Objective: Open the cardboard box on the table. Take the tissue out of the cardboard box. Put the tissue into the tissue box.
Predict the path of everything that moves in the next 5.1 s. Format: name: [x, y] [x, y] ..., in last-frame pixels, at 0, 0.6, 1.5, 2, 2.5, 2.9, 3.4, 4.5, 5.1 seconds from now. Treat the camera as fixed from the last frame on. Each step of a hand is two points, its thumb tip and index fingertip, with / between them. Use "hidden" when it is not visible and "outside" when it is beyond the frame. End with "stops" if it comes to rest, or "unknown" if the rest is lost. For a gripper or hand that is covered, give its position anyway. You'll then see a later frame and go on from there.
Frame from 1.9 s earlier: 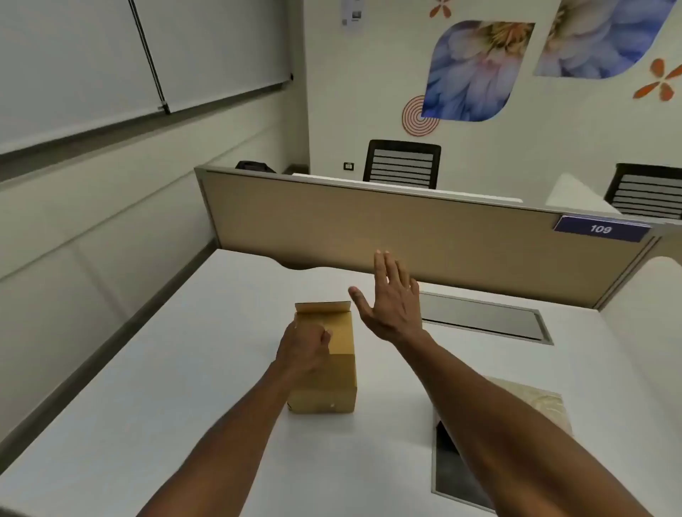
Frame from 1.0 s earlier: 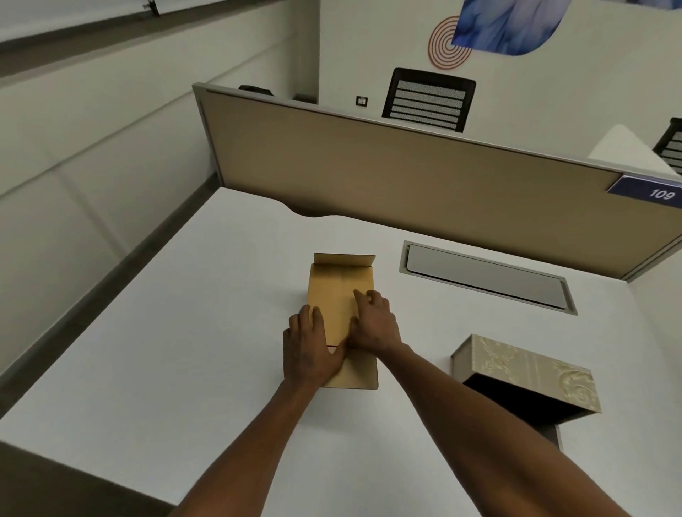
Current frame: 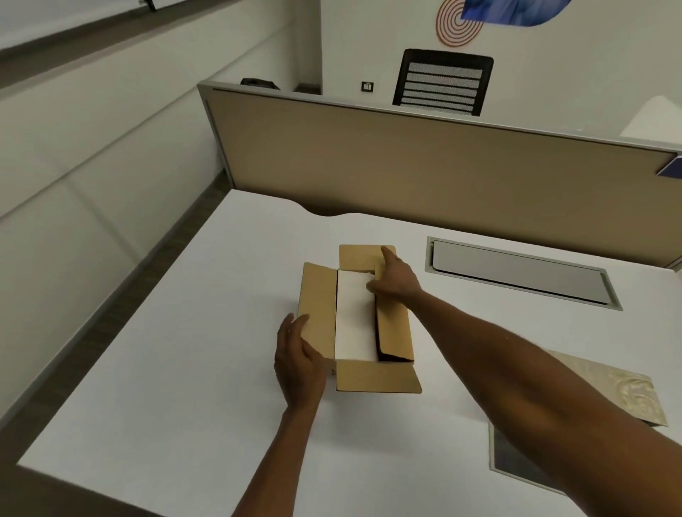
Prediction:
brown cardboard box: [357, 318] [375, 317] [374, 322] [374, 321] [372, 321] [376, 321] [372, 317] stops
stack of white tissues: [355, 314] [355, 314] [365, 313] [365, 311] [365, 307] [370, 293] [427, 254] [588, 366] outside
left hand: [298, 341]/[303, 316] [346, 336]/[324, 316] [341, 340]/[328, 318] [340, 340]/[326, 318] [342, 336]/[325, 318] [343, 329]/[316, 311] [385, 297]/[330, 273] [497, 362]/[444, 324] [531, 476]/[482, 411]
right hand: [367, 286]/[383, 248] [427, 282]/[428, 275] [353, 288]/[373, 295] [351, 284]/[368, 295] [349, 282]/[366, 285] [353, 260]/[360, 262] [422, 207]/[413, 214] [575, 294]/[564, 286] [657, 513]/[619, 477]

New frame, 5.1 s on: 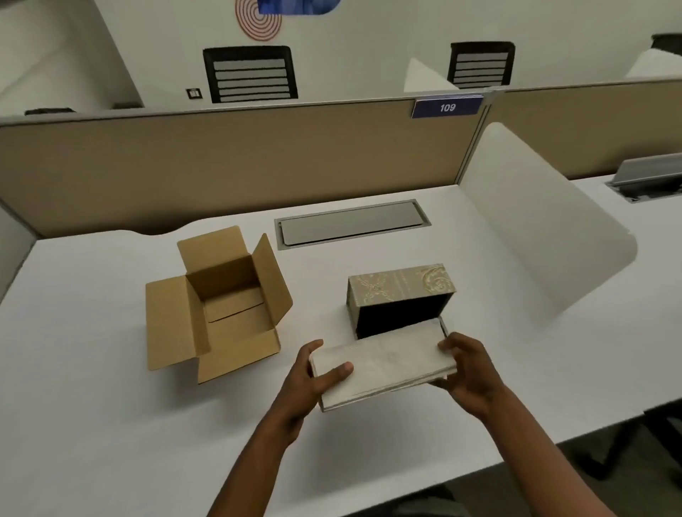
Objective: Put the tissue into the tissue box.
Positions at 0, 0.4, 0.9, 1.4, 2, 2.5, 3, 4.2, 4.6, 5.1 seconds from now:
stack of white tissues: [383, 364] [409, 398] [420, 354] [414, 337] [412, 327] stops
left hand: [352, 368]/[327, 341] [391, 389]/[348, 369] [404, 351]/[391, 353] [399, 332]/[385, 331] [385, 315]/[366, 322] [388, 321]/[360, 325] [381, 320]/[364, 325] [373, 319]/[356, 324] stops
right hand: [437, 348]/[423, 338] [434, 362]/[429, 381] [445, 321]/[439, 338] [440, 301]/[438, 317] [451, 297]/[452, 321] [454, 314]/[441, 321] stops

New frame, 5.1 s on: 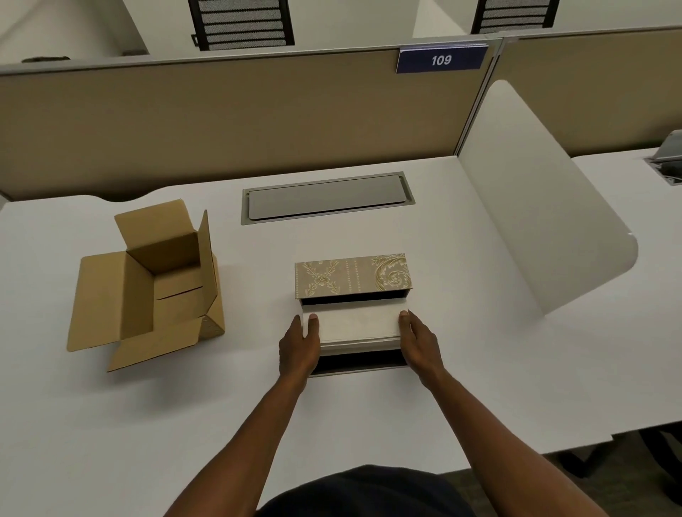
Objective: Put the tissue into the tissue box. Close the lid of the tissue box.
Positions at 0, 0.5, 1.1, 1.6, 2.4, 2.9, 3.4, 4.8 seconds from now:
stack of white tissues: [356, 326] [355, 327] [356, 328] [359, 333] [352, 345] [352, 345] [352, 345] hidden
beige patterned tissue box: [353, 282] [352, 282] [352, 284] [352, 292] [354, 306] [355, 308] [356, 315] [357, 323]
left hand: [311, 316]/[298, 314] [316, 328]/[298, 310] [342, 343]/[347, 319] [339, 346]/[348, 320] [335, 356]/[328, 327] [341, 344]/[343, 301] [328, 346]/[337, 299] [325, 388]/[339, 339]
right hand: [404, 314]/[401, 315] [371, 270]/[383, 242] [353, 283]/[359, 257] [355, 296]/[362, 265] [356, 333]/[367, 279] [355, 336]/[368, 284] [364, 336]/[371, 295] [372, 358]/[376, 326]

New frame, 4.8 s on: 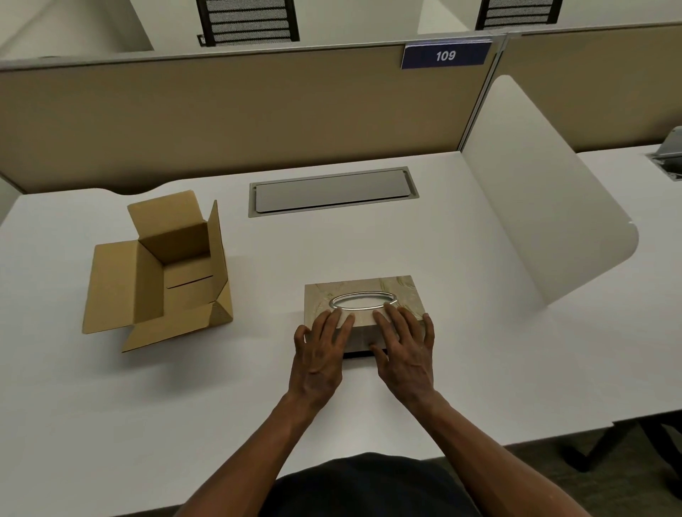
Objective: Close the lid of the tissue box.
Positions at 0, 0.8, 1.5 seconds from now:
left hand: [331, 373]/[345, 325] [330, 375]/[346, 332] [340, 360]/[321, 313]
right hand: [377, 344]/[382, 313] [365, 351]/[372, 315] [376, 355]/[416, 305]

